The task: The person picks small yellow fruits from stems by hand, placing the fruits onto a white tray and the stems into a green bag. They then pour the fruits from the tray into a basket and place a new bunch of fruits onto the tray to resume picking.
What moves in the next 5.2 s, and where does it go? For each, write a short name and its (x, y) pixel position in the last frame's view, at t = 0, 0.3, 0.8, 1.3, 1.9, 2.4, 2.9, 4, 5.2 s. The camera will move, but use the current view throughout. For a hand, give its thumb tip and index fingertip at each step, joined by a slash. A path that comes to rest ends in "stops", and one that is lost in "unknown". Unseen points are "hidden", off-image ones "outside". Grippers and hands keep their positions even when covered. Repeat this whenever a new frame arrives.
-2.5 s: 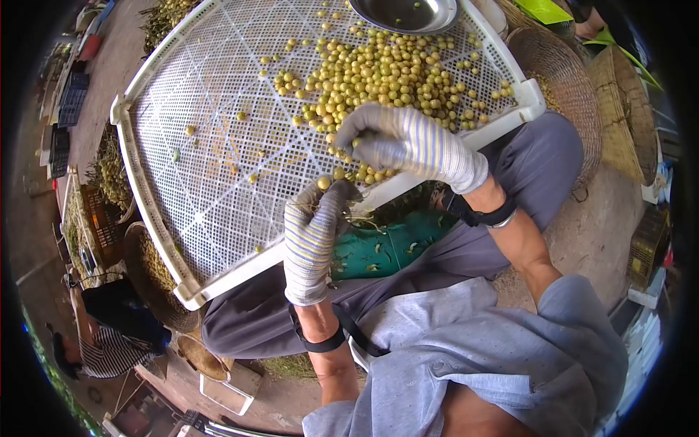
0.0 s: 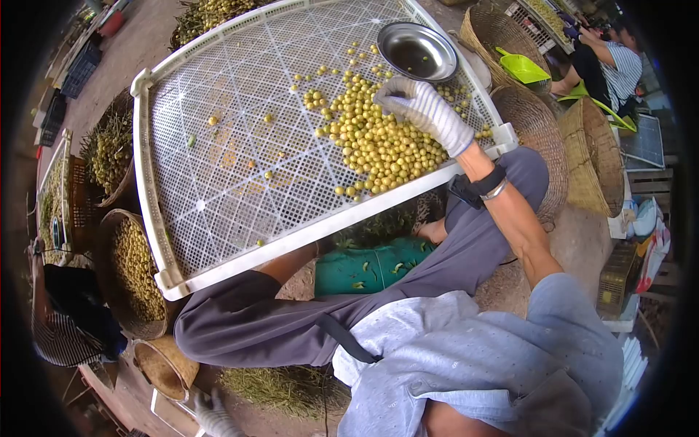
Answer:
white perforated plastic tray: (284, 122) (284, 122) (284, 122) (284, 122) (284, 122) (284, 122) (284, 122) (284, 122) (299, 115)
stainless steel bowl: (416, 51) (416, 51) (416, 51) (416, 51) (416, 51) (417, 50) (420, 53) (474, 66) hidden
left hand: (215, 388)/(208, 385) (355, 212)/(339, 187) (361, 153)/(361, 136) (352, 164)/(352, 157) (337, 183)/(337, 183) (170, 379)/(157, 377) (163, 299)/(138, 283) (148, 297)/(146, 299) (157, 230)/(156, 226)
right hand: (380, 102)/(379, 101) (382, 162)/(382, 153) (432, 171)/(430, 175) (415, 217)/(417, 209) (407, 160)/(410, 154) (434, 81)/(430, 67) (446, 78)/(448, 77) (492, 68)/(495, 71) (466, 282)/(467, 275)

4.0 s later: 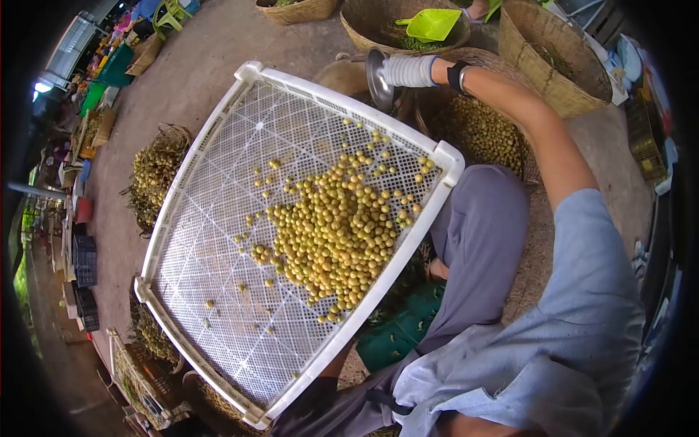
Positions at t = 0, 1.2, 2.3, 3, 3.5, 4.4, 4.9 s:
white perforated plastic tray: (275, 233) (272, 232) (244, 255) (230, 224) (227, 217) (207, 210) (193, 234)
pile of loose yellow fruits: (333, 235) (333, 235) (327, 232) (344, 230) (361, 232) (390, 214) (413, 220)
left hand: (243, 436)/outside (225, 390)/(223, 387) (220, 424)/(204, 415) (205, 405)/(181, 384) (214, 409)/(185, 395) (230, 428)/(198, 418) (231, 432)/(196, 423)
right hand: (392, 76)/(397, 75) (502, 281)/(499, 273) (371, 265)/(366, 261) (362, 294)/(359, 277) (367, 301)/(352, 283) (353, 281)/(330, 273) (350, 297)/(329, 293)

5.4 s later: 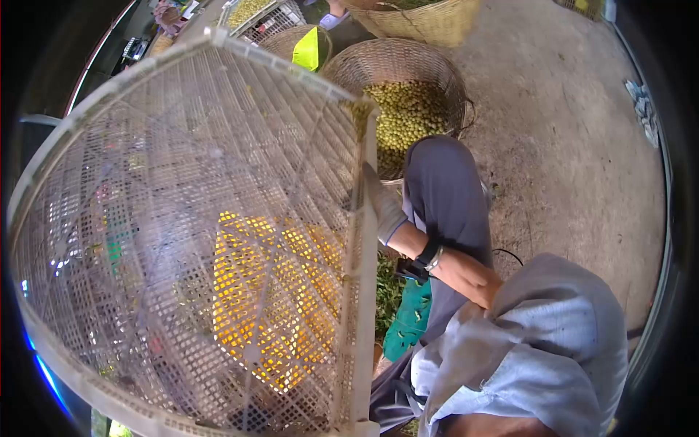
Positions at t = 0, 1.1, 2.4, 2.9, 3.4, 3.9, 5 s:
white perforated plastic tray: (208, 224) (204, 229) (255, 255) (249, 248) stops
left hand: (258, 384)/(193, 386) (250, 410)/(185, 410) (262, 411)/(257, 404) (290, 410)/(271, 413) (342, 397)/(305, 383) (351, 340)/(332, 323) (310, 366)/(316, 362)
right hand: (364, 166)/(351, 179) (352, 178)/(348, 194) (329, 227)/(333, 230) (317, 246)/(318, 249) (340, 249)/(339, 259) (351, 92)/(332, 82) (293, 130)/(284, 132)

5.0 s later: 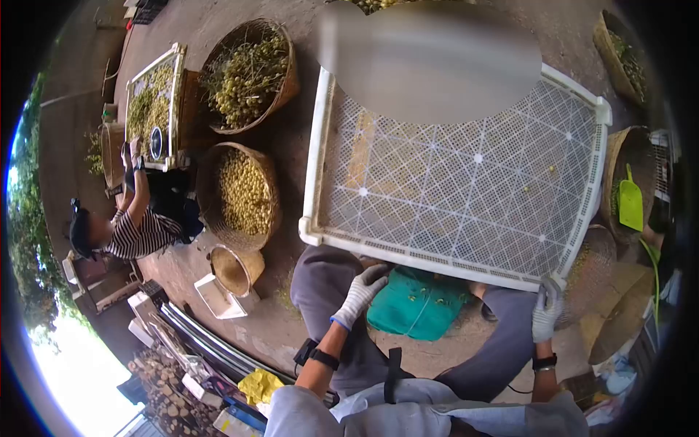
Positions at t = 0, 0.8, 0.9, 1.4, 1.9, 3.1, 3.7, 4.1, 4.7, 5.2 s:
left hand: (386, 278)/(385, 267) (280, 423)/(289, 407) (276, 407)/(283, 394) (192, 367)/(192, 356) (171, 346)/(172, 335) (118, 239)/(124, 230) (133, 110)/(143, 101) (193, 29)/(203, 30) outside outside
right hand: (542, 291)/(546, 282) (552, 427)/(555, 420) (547, 436)/(549, 430) outside outside (157, 283)/(169, 274) (204, 133)/(228, 134) (286, 62)/(311, 64) outside outside

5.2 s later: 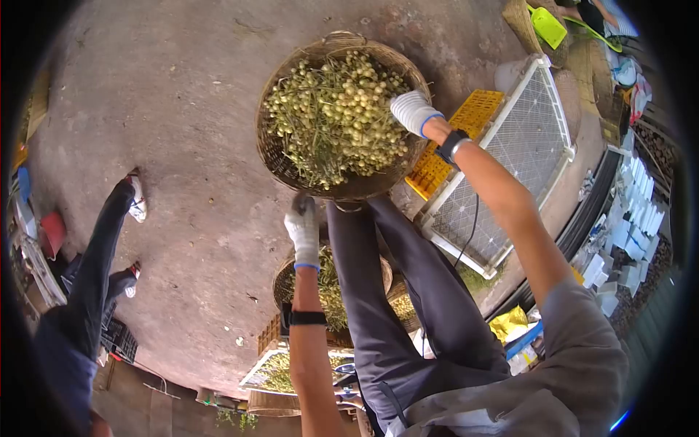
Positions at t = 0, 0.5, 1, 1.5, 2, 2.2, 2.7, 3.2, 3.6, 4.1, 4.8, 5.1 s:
small bunch of yellow fruit on stems: (371, 118) (383, 146) (514, 182) (511, 175) (511, 175) (511, 175) (511, 175) (511, 175) hidden hidden hidden hidden
medium bunch of yellow fruit on stems: hidden hidden hidden (369, 86) (372, 101) (373, 110) (382, 123) (463, 166) (533, 180) (514, 162) stops
large bunch of yellow-brown fruit on stems: hidden hidden hidden hidden hidden hidden hidden (404, 112) (404, 112) (404, 112) (373, 120) (372, 122)
left hand: (308, 197)/(304, 189) (313, 127)/(310, 118) (343, 80)/(338, 68) (361, 84)/(330, 66) (366, 137)/(359, 119) (376, 162)/(370, 141) (318, 167)/(311, 151) (298, 163)/(295, 159) (360, 128)/(354, 116) (362, 119)/(324, 83) (370, 142)/(345, 130) (369, 154)/(345, 141)
right hand: (404, 110)/(400, 104) (419, 175)/(425, 173) (519, 222)/(517, 219) (509, 201)/(519, 203) (375, 111)/(370, 117) (366, 129)/(372, 127) (384, 137)/(387, 129) (487, 205)/(483, 183) (536, 212)/(536, 205) (521, 176)/(540, 166) (390, 109)/(394, 80) (392, 116)/(400, 90)

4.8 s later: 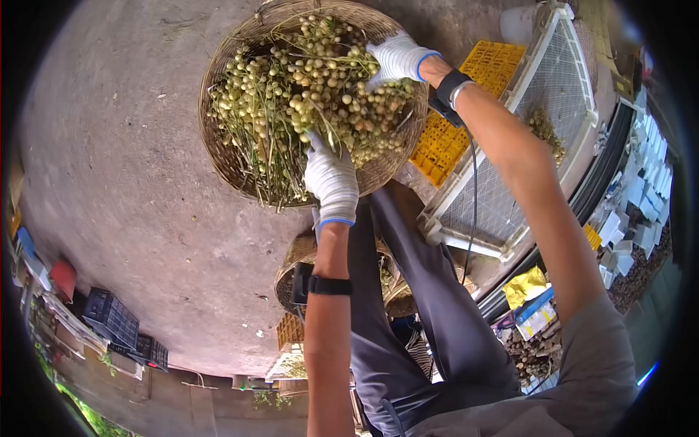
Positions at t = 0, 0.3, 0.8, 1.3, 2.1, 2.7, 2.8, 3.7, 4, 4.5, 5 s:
large bunch of yellow-brown fruit on stems: (347, 107) (346, 109) (358, 109) (367, 159) (604, 218) (548, 145) stops
large bunch of yellow fruit on long green stems: (251, 109) (251, 109) (251, 109) (251, 109) (251, 109) (251, 109) (251, 109) (266, 96) (275, 105) (287, 113) (327, 122)
left hand: (344, 142)/(308, 131) (348, 155)/(312, 146) (353, 140)/(320, 146) (338, 210)/(355, 182) (580, 275)/(573, 243) (532, 201)/(534, 182) (495, 197)/(497, 182) (269, 161)/(266, 156) (302, 187)/(284, 171) (238, 223)/(233, 213) (244, 223)/(250, 205)
right hand: (369, 87)/(370, 45) (372, 96)/(380, 57) (380, 125)/(381, 108) (387, 222)/(394, 196) (598, 284)/(608, 269) (558, 173)/(572, 172) (557, 179)/(574, 173) (241, 160)/(255, 164) (268, 160)/(282, 158) (310, 168)/(305, 169) (414, 180)/(381, 179)

